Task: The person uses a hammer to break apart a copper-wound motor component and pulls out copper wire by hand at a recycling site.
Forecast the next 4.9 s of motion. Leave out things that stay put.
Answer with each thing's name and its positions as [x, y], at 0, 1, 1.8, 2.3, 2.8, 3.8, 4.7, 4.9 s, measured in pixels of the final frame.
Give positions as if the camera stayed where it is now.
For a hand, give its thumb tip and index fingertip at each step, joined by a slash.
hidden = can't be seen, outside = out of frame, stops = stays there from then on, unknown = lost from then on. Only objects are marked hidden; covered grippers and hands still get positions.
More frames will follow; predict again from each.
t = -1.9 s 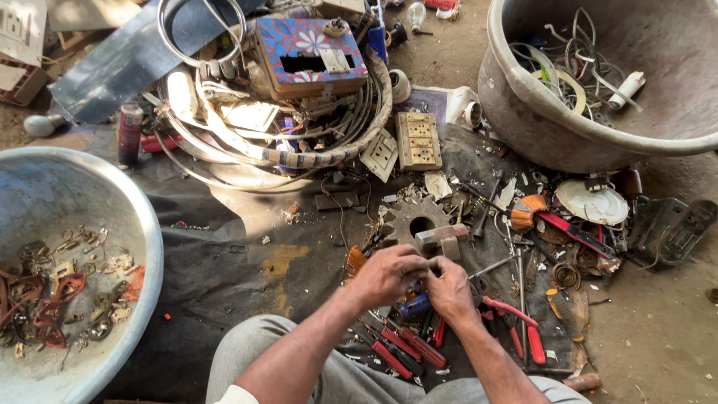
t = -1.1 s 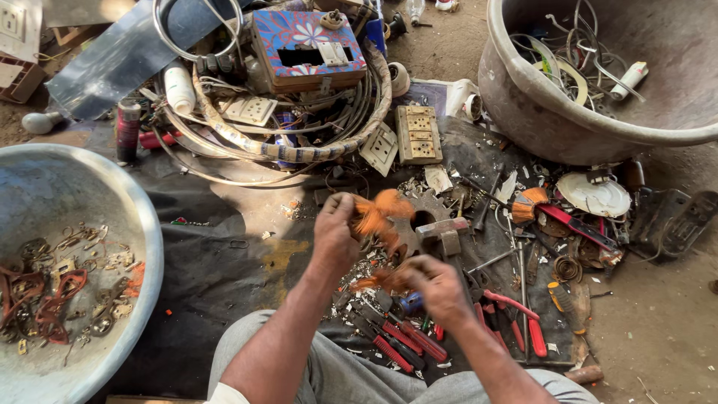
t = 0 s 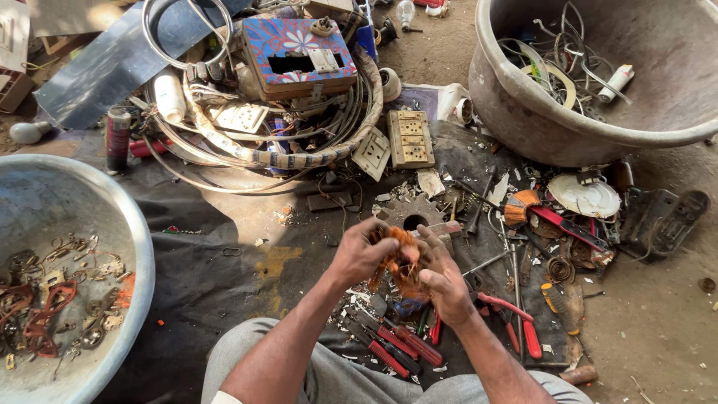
bundle of copper wire: [404, 258] [401, 277] [396, 269] [399, 266] [423, 242] [408, 252] [423, 248] [423, 253]
left hand: [393, 240]/[391, 240] [405, 267]/[417, 253] [396, 253]/[396, 240] [392, 241]/[393, 234] [391, 223]/[399, 226] [397, 248]/[403, 232] [407, 259]/[401, 225] [409, 254]/[409, 228]
right hand: [418, 274]/[421, 230] [425, 263]/[427, 246] [414, 263]/[414, 253] [417, 274]/[412, 267] [444, 249]/[444, 226] [439, 262]/[446, 230] [431, 255]/[439, 238] [422, 259]/[432, 233]

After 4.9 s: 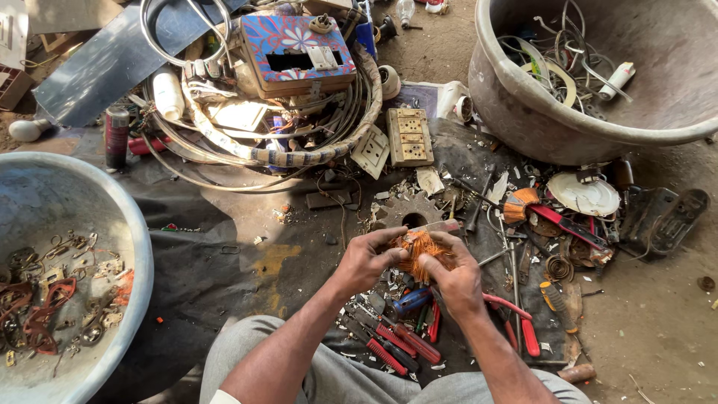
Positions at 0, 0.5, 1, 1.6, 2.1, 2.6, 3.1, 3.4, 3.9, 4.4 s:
bundle of copper wire: [421, 254] [416, 263] [411, 259] [400, 248] [407, 257] [408, 271] [386, 248] [394, 256] [399, 250] [398, 263]
left hand: [407, 255]/[406, 229] [400, 249]/[404, 233] [398, 249]/[399, 230] [388, 240]/[389, 210] [413, 256]/[407, 237] [402, 247]/[400, 250] [365, 224]/[362, 230] [372, 234]/[365, 231] [388, 233]/[384, 234] [396, 243]/[390, 249]
right hand: [419, 260]/[430, 234] [431, 252]/[425, 241] [417, 258]/[414, 246] [415, 278]/[412, 262] [420, 258]/[422, 248] [432, 252]/[425, 249] [418, 268]/[427, 240] [393, 279]/[410, 233] [407, 264]/[411, 258] [409, 267]/[407, 262]

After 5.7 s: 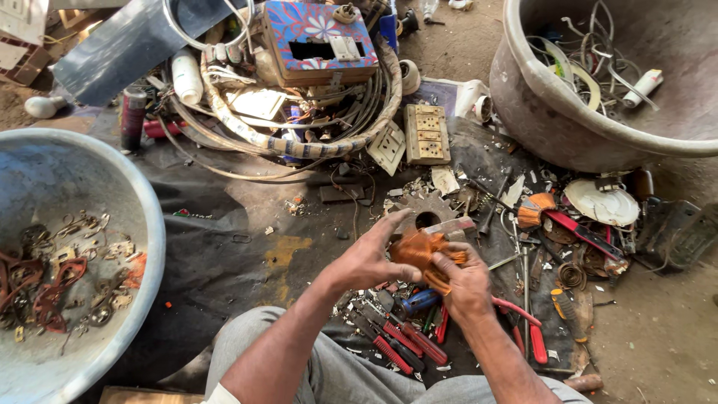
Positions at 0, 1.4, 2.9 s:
bundle of copper wire: [426, 256] [459, 273] [353, 209]
left hand: [417, 269]/[407, 215] [450, 308]/[443, 272] [349, 206]/[345, 192]
right hand: [438, 254]/[442, 244] [479, 239]/[461, 262] [468, 240]/[476, 229]

